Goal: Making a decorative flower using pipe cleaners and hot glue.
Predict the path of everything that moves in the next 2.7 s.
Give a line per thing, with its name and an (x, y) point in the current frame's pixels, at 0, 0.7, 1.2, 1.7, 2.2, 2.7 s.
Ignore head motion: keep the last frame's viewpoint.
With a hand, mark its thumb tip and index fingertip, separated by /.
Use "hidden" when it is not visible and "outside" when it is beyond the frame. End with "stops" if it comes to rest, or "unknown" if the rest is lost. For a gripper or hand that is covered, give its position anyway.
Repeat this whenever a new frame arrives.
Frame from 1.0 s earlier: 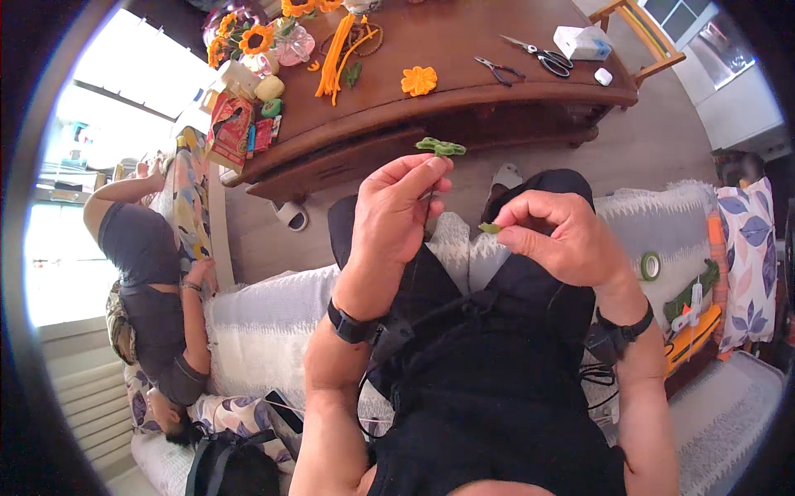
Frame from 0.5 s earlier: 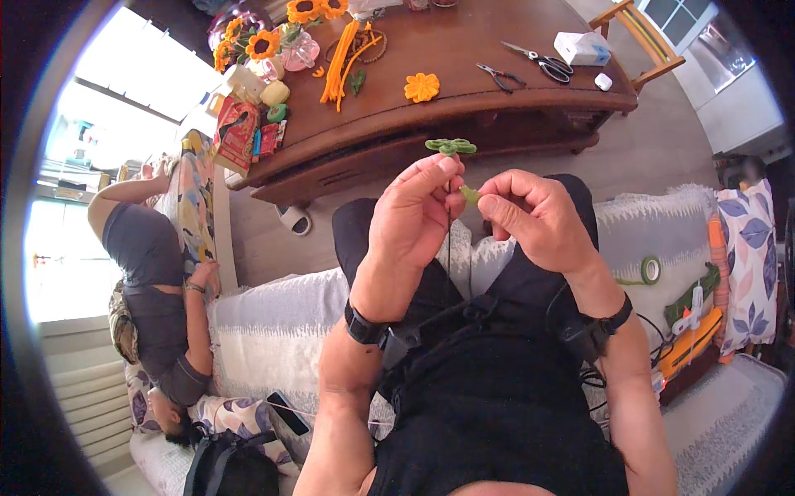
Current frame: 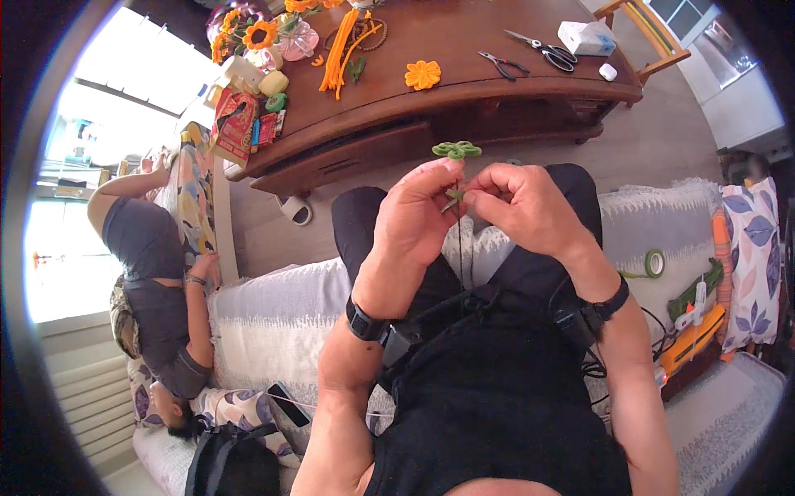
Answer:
green pipe-cleaner flower base on a wire stem: (456, 151) (463, 157) (467, 157) (470, 158) (479, 157) (471, 157)
green floral tape strip: (456, 196) (464, 179) (469, 177) stops
left hand: (446, 165)/(451, 163) (453, 168)/(458, 165) (454, 168)/(465, 167) (454, 182)/(464, 168) (465, 184)/(471, 179) (470, 191)/(477, 185)

